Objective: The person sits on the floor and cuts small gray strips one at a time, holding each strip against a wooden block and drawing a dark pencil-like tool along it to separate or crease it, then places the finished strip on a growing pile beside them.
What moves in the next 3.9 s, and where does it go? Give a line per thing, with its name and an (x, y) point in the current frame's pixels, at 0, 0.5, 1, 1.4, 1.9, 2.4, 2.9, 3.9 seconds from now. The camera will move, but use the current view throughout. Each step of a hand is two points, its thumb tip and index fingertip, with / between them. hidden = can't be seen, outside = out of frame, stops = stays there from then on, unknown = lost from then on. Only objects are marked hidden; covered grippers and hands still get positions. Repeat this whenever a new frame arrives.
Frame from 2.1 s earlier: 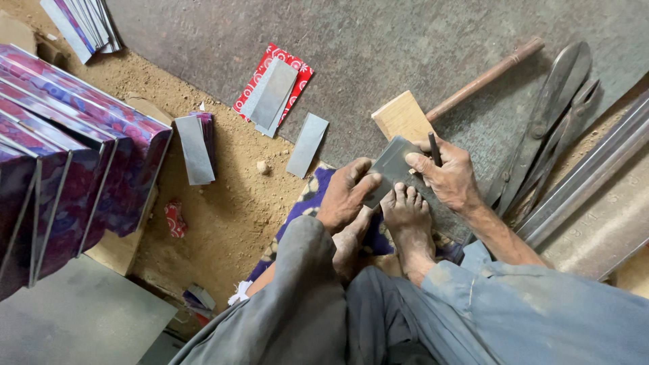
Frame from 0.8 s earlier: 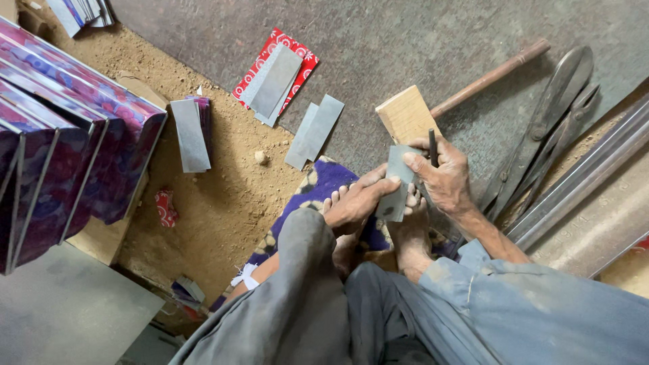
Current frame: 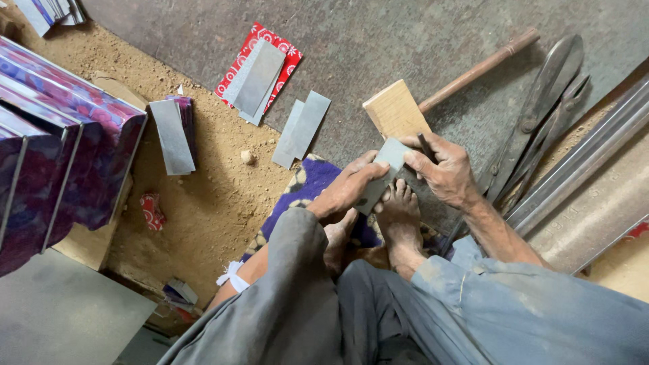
dark pencil-like scribing tool: (427, 149) (450, 138) (444, 138) (464, 148) (447, 158) (430, 166) (437, 165) (439, 125)
small gray metal template: (389, 161) (407, 140) (405, 141) (398, 117) (399, 119) (400, 120) (401, 119) (403, 114)
gray metal strip: (381, 176) (396, 150) (396, 151) (392, 124) stops
left hand: (383, 167)/(393, 161) (375, 167)/(383, 155) (380, 160)/(381, 164) (376, 135)/(374, 132) (378, 134)/(375, 134) (376, 136)/(375, 139) (380, 133)/(378, 130) (385, 130)/(383, 125)
right hand: (407, 158)/(405, 144) (424, 147)/(427, 127) (421, 146)/(425, 124) (459, 142)/(445, 140) (416, 153)/(413, 141) (404, 155)/(405, 149) (411, 147)/(411, 137) (408, 123)/(403, 121)

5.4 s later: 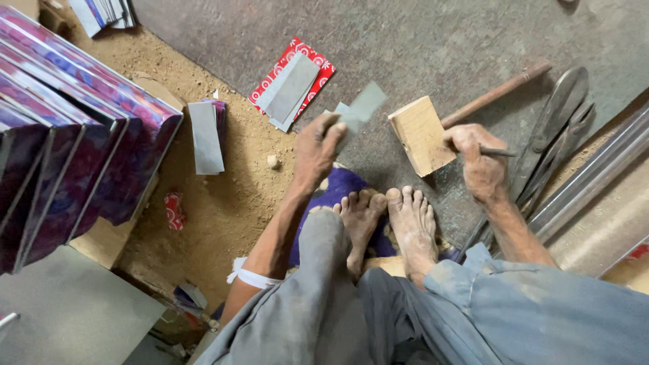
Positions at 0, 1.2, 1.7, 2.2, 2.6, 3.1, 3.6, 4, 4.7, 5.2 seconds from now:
dark pencil-like scribing tool: (485, 151) (458, 154) (457, 154) (446, 156) (440, 138) (443, 146) (445, 139) (466, 167) (443, 174) (444, 182)
small gray metal template: (363, 106) (290, 81) (338, 128) (383, 135) (409, 158) (414, 149) (414, 146) (408, 138) stops
gray metal strip: (356, 115) (287, 87) stops
gray metal strip: (330, 135) (330, 135) (333, 126) (380, 142) (404, 166) (409, 155) (410, 151) (404, 141) stops
left hand: (339, 126)/(340, 120) (283, 109)/(264, 99) (331, 147)/(316, 134) (367, 156)/(357, 158) (393, 176)/(389, 171) (387, 163)/(391, 167) (394, 156)/(397, 157) (388, 150)/(388, 148) stops
right hand: (460, 133)/(448, 135) (435, 139)/(427, 146) (434, 138)/(427, 145) (426, 148)/(423, 136) (421, 148)/(421, 136) (429, 161)/(434, 133) (434, 151)/(440, 133) (449, 165)/(451, 161) (424, 168)/(421, 160) (424, 170)/(423, 167)

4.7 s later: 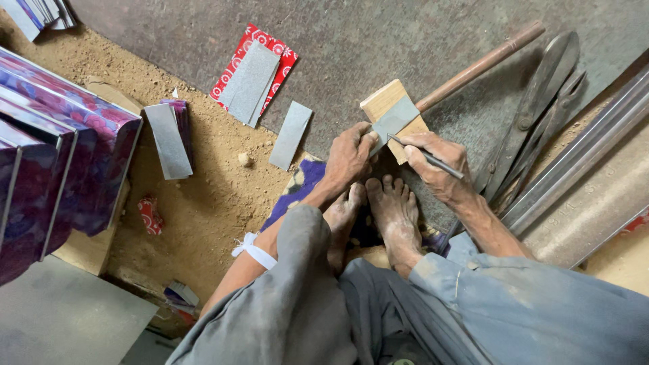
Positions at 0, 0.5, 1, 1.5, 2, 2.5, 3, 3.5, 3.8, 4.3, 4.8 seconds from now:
dark pencil-like scribing tool: (430, 158) (432, 167) (428, 164) (415, 155) (424, 149) (415, 157) (425, 132) (449, 134) (446, 145) (449, 152) (445, 155)
small gray metal template: (396, 120) (394, 119) (396, 116) (401, 115) (402, 116) (404, 116) (401, 114) (403, 116) (298, 75) (284, 91) (306, 123)
gray metal strip: (389, 126) (388, 125) (389, 123) (393, 121) (394, 123) (395, 122) (393, 122) (394, 124) (292, 87) (260, 76) (260, 76)
left hand: (374, 134)/(375, 135) (373, 135)/(374, 131) (375, 133)/(376, 128) (377, 133)/(379, 127) (379, 133)/(382, 130) (381, 132)/(381, 127) (380, 131)/(384, 126) (382, 131)/(378, 125) (283, 99)/(281, 85) (262, 109)/(264, 111) (300, 142)/(281, 132)
right hand: (409, 153)/(407, 144) (410, 155)/(408, 152) (409, 152)/(406, 145) (395, 133)/(394, 126) (403, 135)/(400, 128) (397, 137)/(397, 131) (403, 123)/(398, 122) (418, 123)/(411, 120) (421, 132)/(414, 128) (428, 136)/(414, 138) (425, 137)/(412, 143)

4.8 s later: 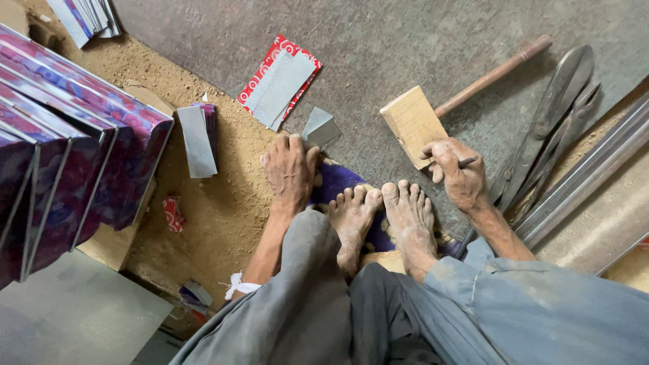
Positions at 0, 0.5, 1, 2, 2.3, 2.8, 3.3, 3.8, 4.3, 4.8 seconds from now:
dark pencil-like scribing tool: (457, 164) (438, 168) (426, 154) (425, 141) (487, 110) (459, 127) (476, 119) (463, 150) (446, 146) (448, 151)
small gray metal template: (322, 133) (359, 150) (397, 168) (383, 137) (432, 122) (423, 124) (402, 111) (405, 108) (406, 108) (410, 105)
gray metal strip: (313, 131) (353, 159) (396, 179) (405, 152) (445, 135) (427, 136) (400, 121) (403, 116) stops
left hand: (316, 151)/(299, 141) (350, 165)/(338, 163) (383, 183)/(392, 177) (373, 155)/(375, 142) (417, 133)/(419, 124) (390, 144)/(395, 127) (385, 123)/(382, 130) (389, 122)/(382, 129) (390, 123)/(385, 125) (390, 124)/(387, 128)
right hand: (439, 147)/(426, 153) (417, 159)/(412, 146) (403, 161)/(402, 144) (398, 159)/(398, 115) (453, 118)/(450, 99) (433, 138)/(446, 104) (457, 118)/(453, 109) (437, 145)/(434, 136) (423, 134)/(419, 127) (420, 140)/(418, 133)

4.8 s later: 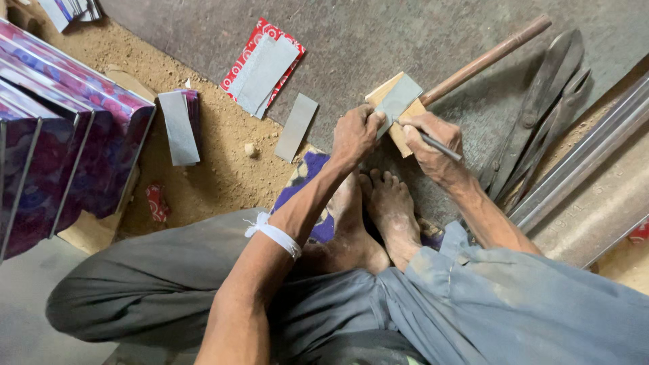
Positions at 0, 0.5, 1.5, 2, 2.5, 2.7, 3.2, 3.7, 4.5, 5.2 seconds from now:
dark pencil-like scribing tool: (434, 143) (439, 137) (435, 113) (429, 112) (411, 98) (413, 87) (454, 101) (424, 137) stops
small gray metal template: (399, 98) (399, 100) (402, 97) (402, 98) (390, 116) (391, 113) (380, 87) (251, 48) (275, 118) (294, 116)
gray metal strip: (392, 105) (393, 107) (395, 104) (394, 107) (386, 122) (385, 121) (371, 97) (250, 60) (266, 72) (265, 75)
left hand: (378, 117)/(376, 121) (382, 115)/(376, 119) (384, 113)/(383, 116) (385, 115)/(384, 119) (387, 114)/(382, 120) (386, 114)/(382, 117) (362, 106)/(358, 105) (251, 72)/(240, 64) (282, 111)/(274, 106) (296, 135)/(279, 120)
right hand: (406, 132)/(404, 125) (416, 123)/(411, 118) (410, 109)/(405, 107) (401, 109)/(395, 109) (392, 111)/(394, 102) (390, 105)/(390, 97) (412, 95)/(408, 89) (397, 127)/(398, 118) (394, 132)/(390, 126) (394, 129)/(391, 125)

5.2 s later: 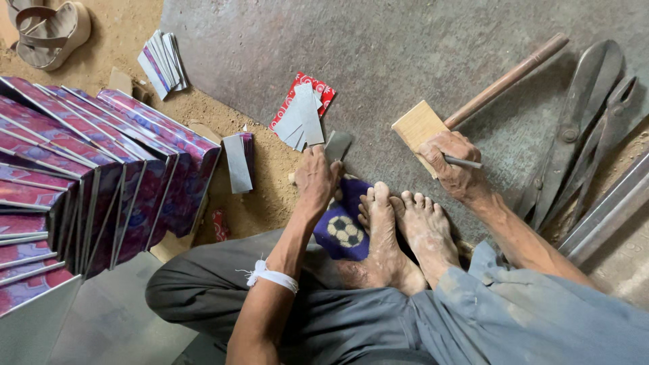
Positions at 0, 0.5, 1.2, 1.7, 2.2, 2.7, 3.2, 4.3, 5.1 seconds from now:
dark pencil-like scribing tool: (456, 160) (457, 161) (452, 150) (460, 157) (457, 151) (463, 143) (472, 176) (462, 173) (456, 154)
small gray metal template: (336, 148) (333, 145) (411, 153) (426, 169) (429, 161) (424, 150) (429, 141) (432, 139) (433, 134)
gray metal strip: (333, 155) (330, 152) (405, 170) (416, 185) (419, 169) (415, 156) (420, 148) (422, 147) (423, 144)
left hand: (338, 164)/(323, 153) (333, 164)/(317, 154) (408, 169)/(408, 163) (427, 181)/(433, 172) (404, 178)/(410, 163) (408, 164)/(404, 160) (409, 160)/(405, 157) (412, 157)/(407, 154) (415, 153)/(412, 147)
right hand: (425, 153)/(422, 149) (426, 157)/(418, 148) (430, 151)/(431, 131) (438, 166)/(434, 154) (443, 171)/(450, 134) (451, 153)/(459, 128) (449, 177)/(446, 170) (437, 165)/(434, 157) (432, 146)/(429, 141)

